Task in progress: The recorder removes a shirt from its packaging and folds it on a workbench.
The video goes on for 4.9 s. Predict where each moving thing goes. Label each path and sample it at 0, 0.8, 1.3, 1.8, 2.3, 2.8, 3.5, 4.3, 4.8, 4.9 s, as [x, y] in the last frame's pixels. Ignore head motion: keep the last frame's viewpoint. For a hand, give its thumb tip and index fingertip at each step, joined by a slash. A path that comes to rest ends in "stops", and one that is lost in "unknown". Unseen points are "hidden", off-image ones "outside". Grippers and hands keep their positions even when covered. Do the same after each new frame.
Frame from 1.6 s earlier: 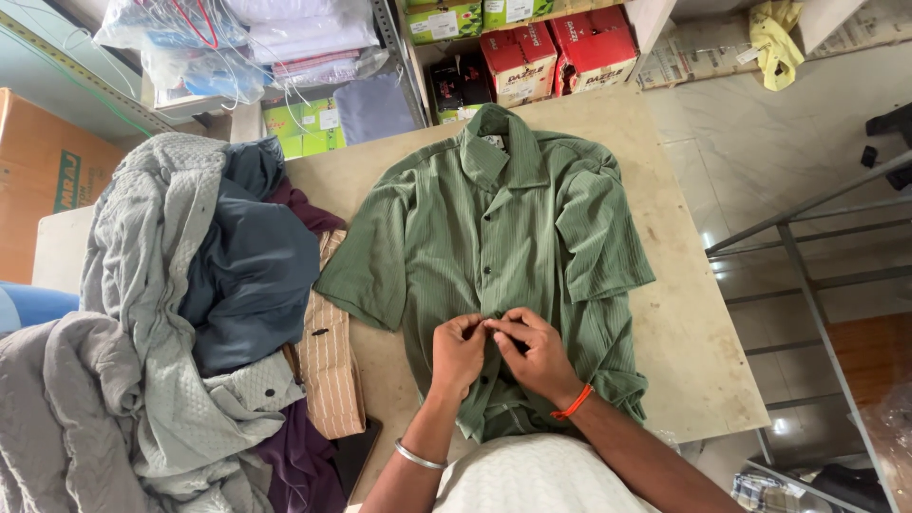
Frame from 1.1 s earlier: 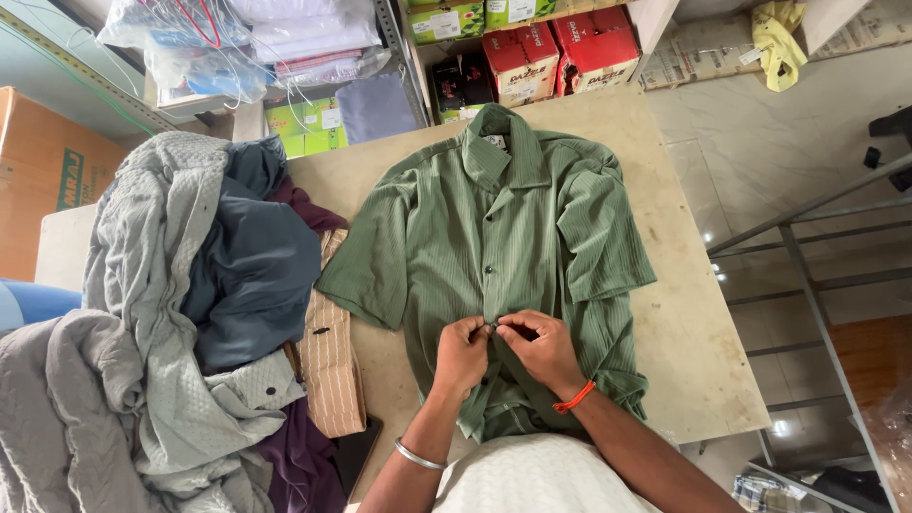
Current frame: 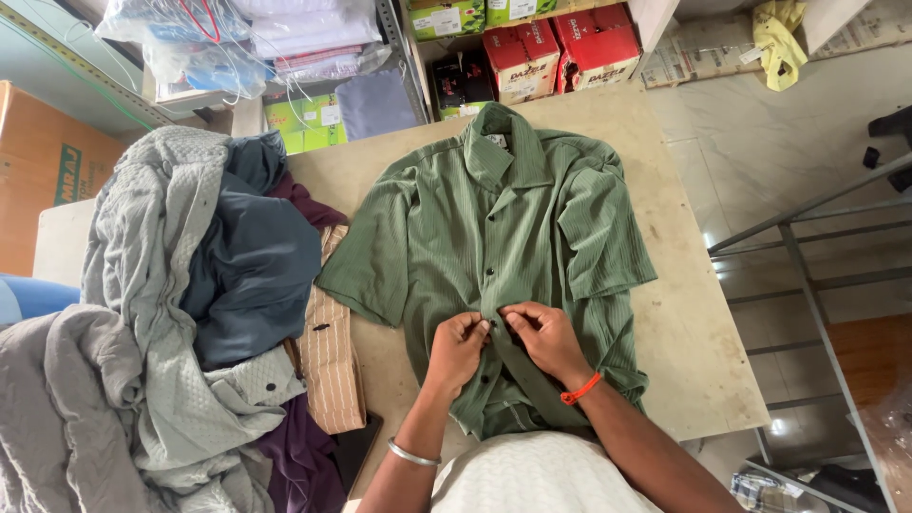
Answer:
green short-sleeved button-up shirt: [499, 285] [493, 219] [503, 224] [501, 230] [503, 236] [509, 232] [507, 234] [505, 247] [505, 252] [505, 255]
left hand: [487, 324]/[494, 325] [466, 236]/[446, 205] [476, 374]/[480, 353] [486, 424]/[483, 400] [446, 409]/[436, 387] [503, 392]/[501, 378] [526, 402]/[511, 373] [498, 358]/[501, 353] [501, 310]/[501, 295] [501, 308]/[498, 293]
right hand: [509, 320]/[504, 312] [516, 226]/[532, 186] [574, 333]/[588, 287] [583, 356]/[599, 323] [586, 381]/[580, 355] [582, 380]/[583, 349] [571, 382]/[575, 353] [538, 348]/[541, 340] [512, 301]/[518, 296] [514, 300]/[517, 297]

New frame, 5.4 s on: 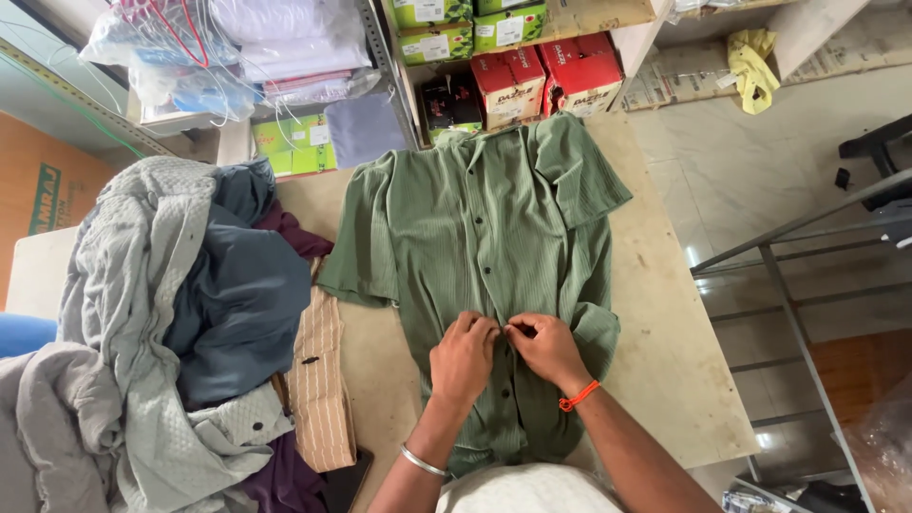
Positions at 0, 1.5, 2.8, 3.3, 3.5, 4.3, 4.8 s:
left hand: [494, 329]/[492, 328] [493, 325]/[490, 322] [503, 398]/[506, 381] [503, 397]/[508, 385] [505, 398]/[512, 385] [512, 392]/[515, 368] [514, 397]/[511, 387]
right hand: [508, 327]/[509, 324] [500, 347]/[497, 331] [520, 402]/[526, 394] [520, 400]/[529, 390] [530, 388]/[534, 384] [527, 392]/[524, 388] [526, 400]/[527, 387]

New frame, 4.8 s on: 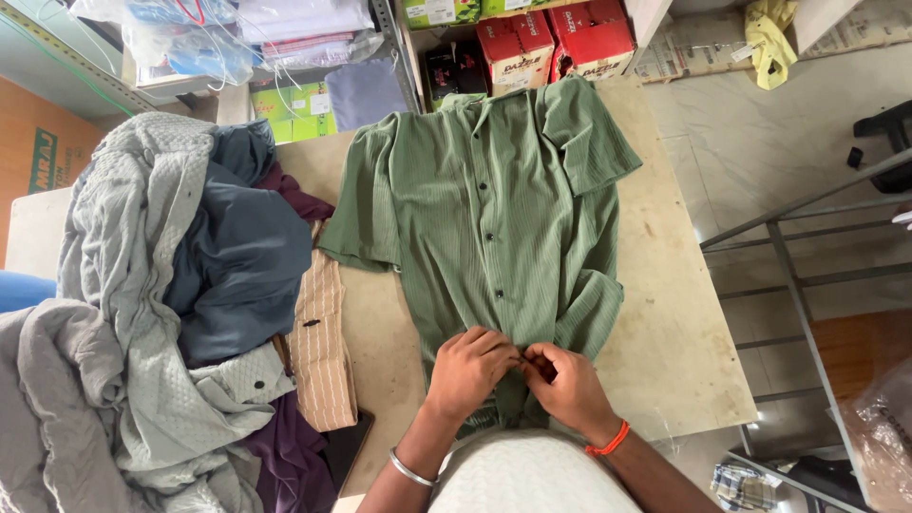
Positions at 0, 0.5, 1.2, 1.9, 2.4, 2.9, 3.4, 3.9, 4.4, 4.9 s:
green short-sleeved button-up shirt: [496, 251] [496, 250] [494, 243] [494, 248] [494, 254] [491, 330] [487, 328] [485, 346] stops
left hand: [514, 363]/[511, 354] [505, 351]/[504, 341] [459, 404]/[465, 390] [432, 417]/[418, 375] [391, 444]/[389, 428] [381, 429]/[377, 375] [436, 351]/[414, 298] [399, 378]/[393, 361] [424, 390]/[423, 366] [433, 391]/[429, 343]
right hand: [526, 368]/[527, 355] [520, 375]/[520, 354] [562, 385]/[555, 343] [640, 367]/[625, 313] [656, 407]/[644, 367] [661, 362]/[693, 311] [640, 307]/[634, 308] [721, 338]/[717, 330] [686, 325]/[671, 309] [673, 352]/[665, 324]

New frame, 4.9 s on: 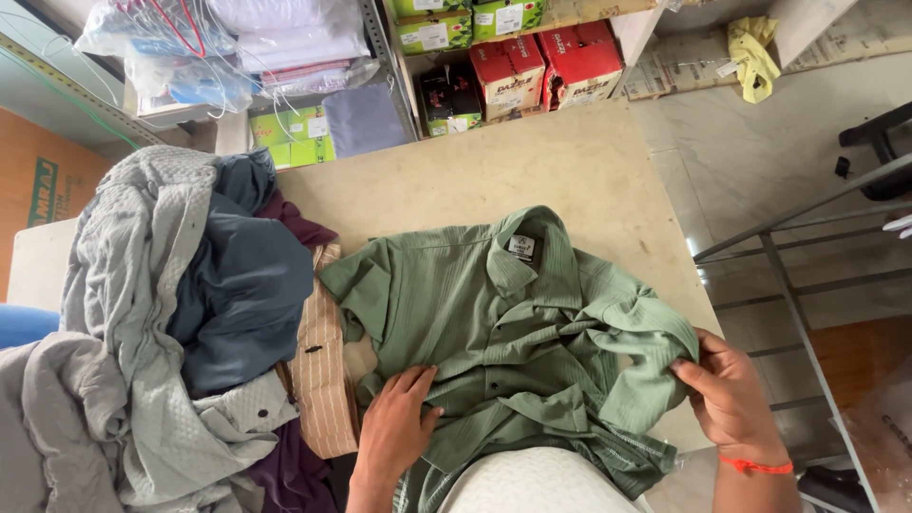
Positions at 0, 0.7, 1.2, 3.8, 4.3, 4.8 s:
green short-sleeved button-up shirt: [492, 368] [492, 368] [474, 350] [507, 250] [530, 275] [531, 284]
left hand: [439, 411]/[433, 363] [440, 411]/[434, 363] [520, 444]/[514, 357] [296, 222]/[297, 208] [436, 381]/[417, 333] [454, 273]/[445, 230]
right hand: [677, 364]/[667, 336] [675, 355]/[669, 341] [555, 438]/[541, 416] [652, 168]/[697, 98] [568, 351]/[587, 303] [585, 345]/[618, 306]

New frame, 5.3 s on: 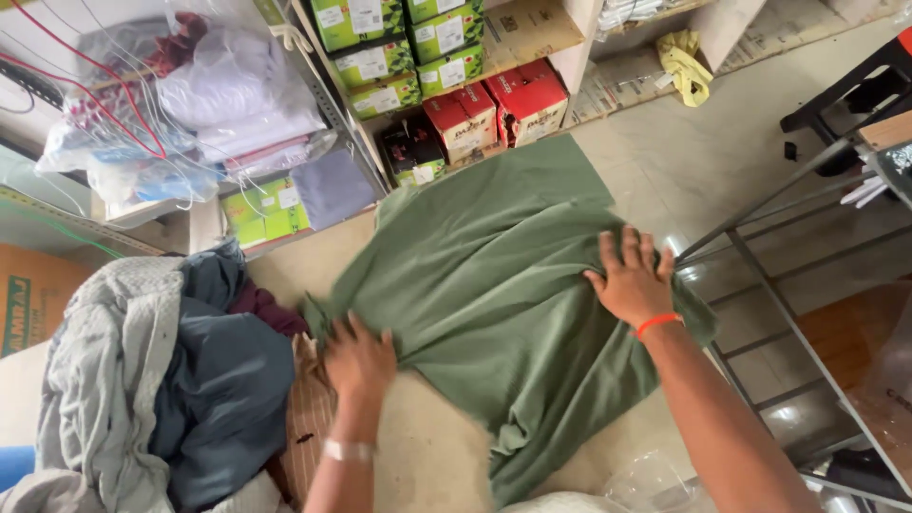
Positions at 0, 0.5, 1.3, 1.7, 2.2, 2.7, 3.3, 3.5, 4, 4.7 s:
green short-sleeved button-up shirt: [506, 299] [504, 347] [501, 358] [507, 337] [488, 326] [493, 330] [503, 337] [509, 336] [511, 354] [514, 369]
left hand: [388, 332]/[347, 313] [427, 466]/[386, 421] [388, 399]/[342, 375] [382, 296]/[345, 274] [377, 476]/[354, 469] [385, 512]/[346, 476] outside outside unknown
right hand: [584, 278]/[596, 238] [583, 353]/[606, 303] [682, 332]/[673, 321] [697, 223]/[740, 194] [669, 353]/[691, 319] [757, 334]/[803, 306] [746, 370]/[743, 366] [765, 365]/[760, 364] [706, 390]/[730, 360] [738, 400]/[720, 380]

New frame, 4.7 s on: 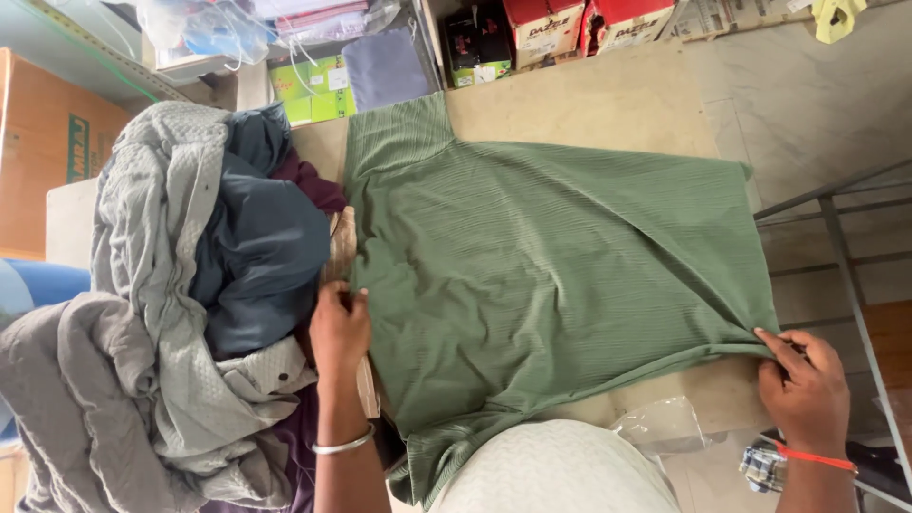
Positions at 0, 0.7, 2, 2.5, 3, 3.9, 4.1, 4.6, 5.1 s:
green short-sleeved button-up shirt: [549, 278] [537, 266] [531, 263] [525, 276] [522, 262] [524, 243] stops
left hand: [361, 291]/[344, 286] [412, 408]/[367, 414] outside/[403, 512] [329, 487]/[346, 463] unknown
right hand: [773, 358]/[759, 335] [793, 363]/[778, 330] [812, 364]/[784, 341] [796, 384]/[783, 362] [801, 356]/[789, 347] [763, 280]/[802, 247] [651, 311]/[648, 294] [693, 290]/[700, 265] [701, 274]/[712, 245]

